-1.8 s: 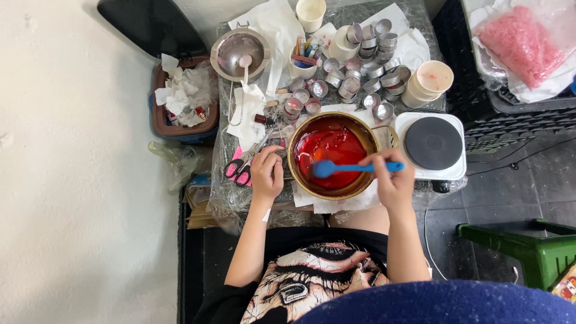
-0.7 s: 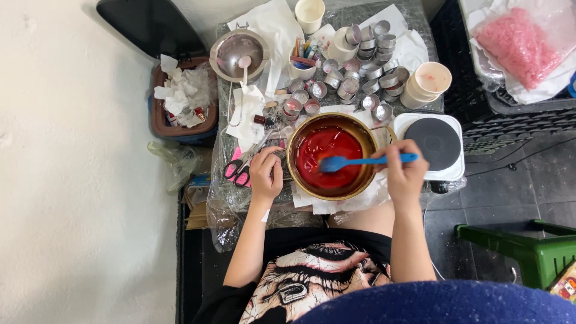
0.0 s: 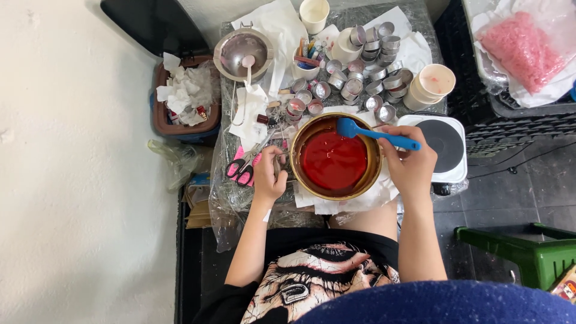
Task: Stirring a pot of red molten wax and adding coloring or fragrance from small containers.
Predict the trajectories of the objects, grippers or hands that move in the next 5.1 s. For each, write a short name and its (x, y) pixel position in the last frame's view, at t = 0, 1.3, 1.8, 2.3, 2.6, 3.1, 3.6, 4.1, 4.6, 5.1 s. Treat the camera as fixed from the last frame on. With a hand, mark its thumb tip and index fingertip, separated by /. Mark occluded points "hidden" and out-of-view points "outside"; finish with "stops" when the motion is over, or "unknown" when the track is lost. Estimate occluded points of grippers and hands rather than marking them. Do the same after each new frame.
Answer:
blue silicone spatula: (376, 135) (342, 130) (325, 149) (337, 147) (330, 163) (372, 160) (379, 173) (366, 166) (357, 174) (385, 167)
left hand: (281, 169)/(279, 152) (278, 171)/(277, 168) (279, 172)/(276, 168) (281, 172)/(277, 166) (281, 172)/(278, 166) (282, 173)/(281, 165) (284, 173)/(281, 170) stops
right hand: (382, 138)/(391, 130) (349, 130)/(352, 126) (334, 153)/(334, 151) (350, 143)/(349, 141) (340, 156)/(339, 160) (386, 149)/(383, 154) (397, 170)/(390, 184) (373, 169)/(366, 173) (374, 168)/(370, 183) (413, 153)/(395, 174)

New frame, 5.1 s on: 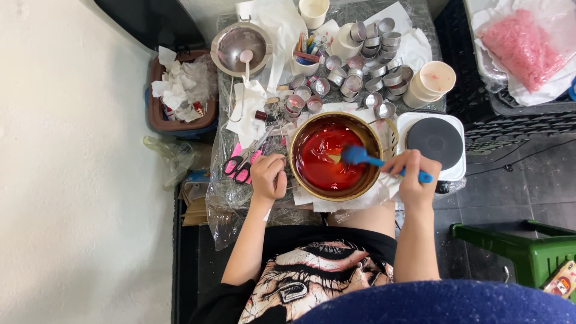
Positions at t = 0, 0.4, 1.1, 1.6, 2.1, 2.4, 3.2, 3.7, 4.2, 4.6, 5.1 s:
blue silicone spatula: (383, 165) (377, 163) (378, 161) (358, 168) (368, 169) (366, 173) (395, 149) (387, 156) (384, 172) (374, 182) (340, 182)
left hand: (285, 172)/(281, 169) (285, 172)/(281, 169) (285, 171)/(280, 169) (284, 170)/(281, 168) (285, 171)/(280, 169) (285, 171)/(280, 169) (293, 177)/(277, 176) (304, 179)/(281, 175) stops
right hand: (413, 150)/(393, 172) (403, 150)/(388, 170) (407, 143)/(389, 166) (369, 155)/(367, 175) (394, 149)/(384, 174) (388, 155)/(380, 177) (401, 155)/(404, 150) (379, 162)/(389, 159) (382, 159)/(388, 167) (382, 161)/(382, 182) (356, 176)/(352, 184)

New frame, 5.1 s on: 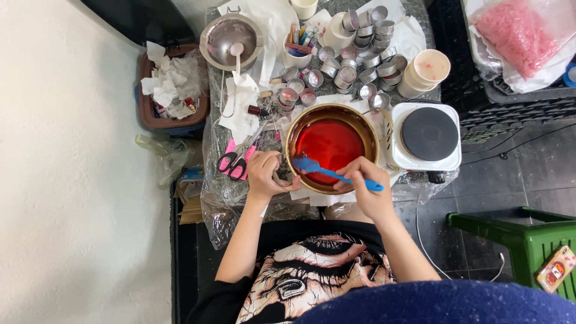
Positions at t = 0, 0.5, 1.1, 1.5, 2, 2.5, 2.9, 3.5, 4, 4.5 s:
blue silicone spatula: (336, 176) (354, 160) (361, 165) (361, 164) (361, 175) (368, 155) (371, 129) (338, 113) (313, 145) (345, 149)
right hand: (352, 169)/(348, 177) (354, 175)/(356, 169) (370, 171)/(365, 179) (363, 170)/(359, 175) (368, 175)/(373, 191) (385, 156)/(378, 166) (385, 128)/(385, 125) (343, 113)/(342, 109) (316, 150)/(315, 147) (349, 155)/(347, 155)

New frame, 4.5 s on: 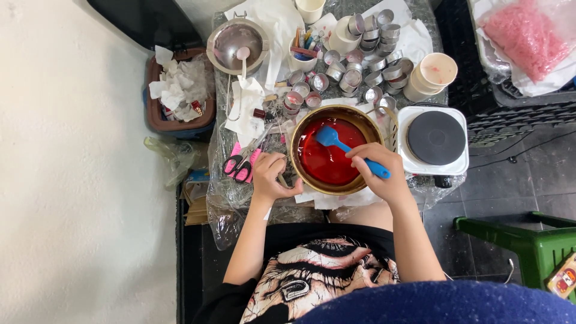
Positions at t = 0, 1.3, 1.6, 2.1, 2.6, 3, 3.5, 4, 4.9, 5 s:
blue silicone spatula: (351, 152) (354, 163) (350, 173) (365, 165) (357, 173) (352, 165) (372, 168) (349, 165) (368, 168) (355, 172)
right hand: (355, 158)/(353, 158) (358, 166)/(355, 169) (353, 175)/(351, 177) (377, 161)/(370, 170) (360, 168)/(355, 176) (354, 166)/(353, 170) (387, 155)/(375, 171) (348, 168)/(349, 169) (381, 151)/(370, 170) (362, 158)/(356, 172)

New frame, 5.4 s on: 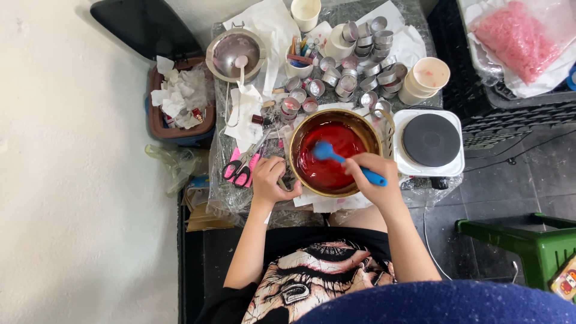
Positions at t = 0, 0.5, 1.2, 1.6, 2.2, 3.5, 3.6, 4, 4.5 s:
blue silicone spatula: (347, 163) (367, 163) (393, 163) (405, 171) (397, 178) (375, 162) (358, 158) (349, 162) (371, 161)
right hand: (350, 159)/(350, 168) (381, 150)/(368, 162) (419, 175)/(407, 174) (428, 199)/(421, 189) (411, 183)/(406, 186) (388, 148)/(381, 156) (360, 158)/(363, 161) (353, 156)/(358, 161) (384, 139)/(378, 154)

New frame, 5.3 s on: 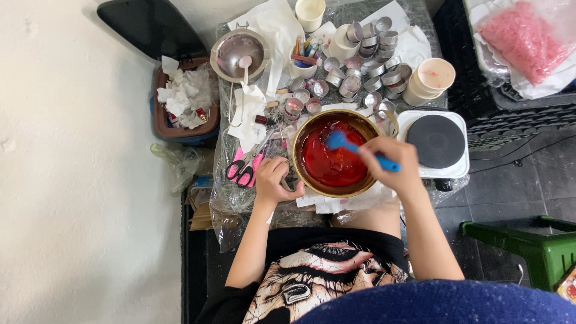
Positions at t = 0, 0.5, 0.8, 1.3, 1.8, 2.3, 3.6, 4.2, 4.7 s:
blue silicone spatula: (362, 152) (383, 161) (378, 163) (363, 158) (374, 163) (387, 135) (348, 152) (389, 145) (379, 140)
right hand: (363, 149)/(366, 154) (397, 138)/(391, 154) (389, 144)/(384, 154) (368, 150)/(369, 156) (386, 146)/(381, 156) (390, 138)/(396, 135) (351, 158)/(348, 151) (387, 150)/(384, 143) (377, 150)/(376, 141)

